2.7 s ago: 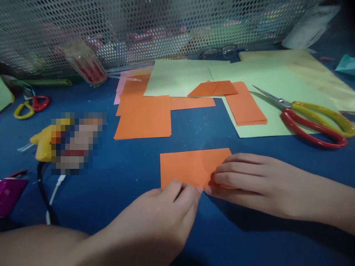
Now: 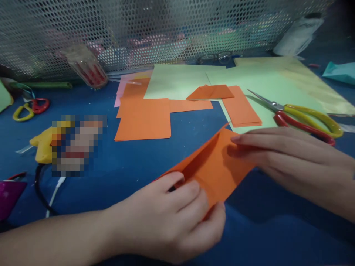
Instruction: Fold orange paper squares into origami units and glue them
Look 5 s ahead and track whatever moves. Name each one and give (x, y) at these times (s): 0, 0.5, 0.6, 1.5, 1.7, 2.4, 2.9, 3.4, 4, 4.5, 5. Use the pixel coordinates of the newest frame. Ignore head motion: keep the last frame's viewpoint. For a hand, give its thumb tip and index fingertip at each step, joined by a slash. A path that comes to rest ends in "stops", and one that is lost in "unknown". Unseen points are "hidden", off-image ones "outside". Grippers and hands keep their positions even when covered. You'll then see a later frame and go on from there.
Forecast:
orange paper square: (208, 170) (191, 151) (193, 153) (200, 156) (200, 157) (200, 158) (201, 157) stops
left hand: (211, 218)/(216, 206) (189, 179)/(187, 183) (193, 186)/(191, 190) (199, 203)/(208, 192) (200, 208)/(205, 192) (196, 219)/(198, 206) (199, 209)/(203, 194) (202, 215)/(204, 201) (209, 213)/(205, 197) (195, 213)/(201, 202) (206, 199)/(207, 193)
right hand: (249, 157)/(239, 166) (223, 165)/(212, 159) (224, 191)/(216, 181) (212, 171)/(232, 179) (213, 168)/(234, 177) (212, 170)/(233, 179) (214, 170)/(234, 178) (214, 166)/(234, 176) (214, 166)/(232, 176) (213, 167)/(211, 166) (210, 183)/(215, 171)

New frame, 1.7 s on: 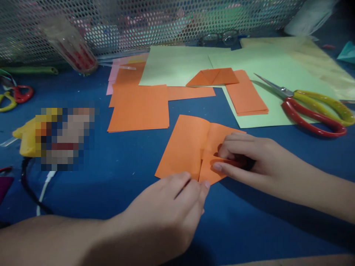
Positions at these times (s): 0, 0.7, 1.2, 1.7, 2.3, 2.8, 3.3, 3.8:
left hand: (200, 203)/(205, 186) (196, 216)/(198, 201) (200, 205)/(203, 188) (202, 211)/(205, 196) (211, 210)/(206, 191) (195, 209)/(201, 196) (208, 194)/(208, 187) (207, 195)/(205, 191)
right hand: (215, 160)/(239, 169) (214, 162)/(238, 171) (216, 162)/(238, 171) (217, 157)/(239, 169) (216, 158)/(237, 169) (216, 159)/(212, 158) (211, 176)/(217, 163) (248, 159)/(240, 169)

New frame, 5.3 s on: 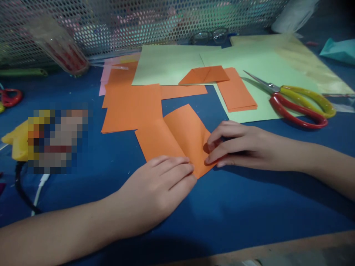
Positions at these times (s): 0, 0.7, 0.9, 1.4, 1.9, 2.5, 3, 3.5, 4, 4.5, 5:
orange paper square: (177, 143) (184, 142) (184, 142) (184, 140) (184, 141) (185, 143) (188, 142) stops
left hand: (189, 184)/(194, 179) (201, 198)/(205, 177) (199, 198)/(202, 179) (194, 194)/(201, 184) (199, 204)/(208, 197) (193, 219)/(205, 205) (195, 180)/(198, 179) (197, 191)/(201, 186) (195, 187)/(201, 186) (201, 189)/(202, 190) (194, 184)/(206, 180)
right hand: (217, 165)/(208, 166) (210, 154)/(206, 149) (210, 154)/(210, 151) (211, 151)/(213, 150) (212, 151)/(216, 154) (215, 149)/(213, 156) (215, 157)/(207, 146) (218, 160)/(220, 163) (211, 150)/(217, 153) (213, 152)/(213, 149) (213, 152)/(216, 150)

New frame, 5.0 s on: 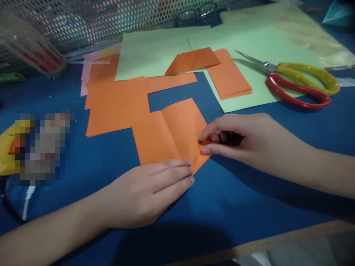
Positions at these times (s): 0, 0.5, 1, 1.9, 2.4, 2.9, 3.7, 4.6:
left hand: (178, 188)/(194, 180) (183, 191)/(192, 183) (178, 188)/(188, 187) (175, 184)/(197, 178) (171, 189)/(197, 188) (171, 191)/(198, 186) (171, 183)/(186, 181) (172, 181)/(189, 181)
right hand: (200, 149)/(204, 146) (200, 149)/(205, 145) (200, 148)/(216, 147) (206, 146)/(204, 151) (212, 172)/(197, 161) (201, 162)/(196, 162) (197, 159)/(194, 158) (194, 161)/(193, 158)

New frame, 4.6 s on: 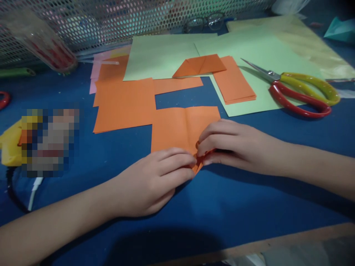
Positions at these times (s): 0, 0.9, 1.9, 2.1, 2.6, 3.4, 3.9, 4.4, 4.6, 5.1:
orange paper square: (185, 137) (186, 136) (186, 138) (186, 138) (184, 141) (213, 158) (214, 164) (197, 192) (196, 192) (195, 187)
left hand: (179, 178)/(196, 178) (184, 179)/(198, 176) (182, 197)/(194, 178) (182, 195)/(196, 177) (182, 189)/(191, 145) (176, 162)/(192, 152) (177, 170)/(190, 172) (166, 184)/(178, 184) (185, 179)/(175, 135) (177, 168)/(169, 136)
right hand: (202, 160)/(200, 157) (204, 156)/(199, 156) (208, 189)/(199, 152) (208, 186)/(197, 151) (204, 186)/(193, 139) (204, 178)/(193, 165) (205, 134)/(200, 116) (203, 159)/(193, 129) (203, 157)/(194, 124) (209, 149)/(201, 128)

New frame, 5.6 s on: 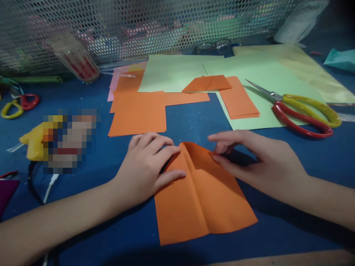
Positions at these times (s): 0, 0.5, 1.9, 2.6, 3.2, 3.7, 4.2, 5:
left hand: (186, 170)/(179, 151) (178, 158)/(179, 148) (180, 162)/(187, 152) (181, 159)/(180, 148) (179, 159)/(181, 145) (178, 160)/(181, 145) (180, 160)/(184, 149) (182, 161)/(188, 151)
right hand: (219, 152)/(206, 146) (212, 169)/(200, 174) (215, 174)/(196, 173) (218, 170)/(197, 170) (216, 148)/(200, 137) (216, 168)/(193, 168) (218, 168)/(194, 165) (218, 171)/(196, 166)

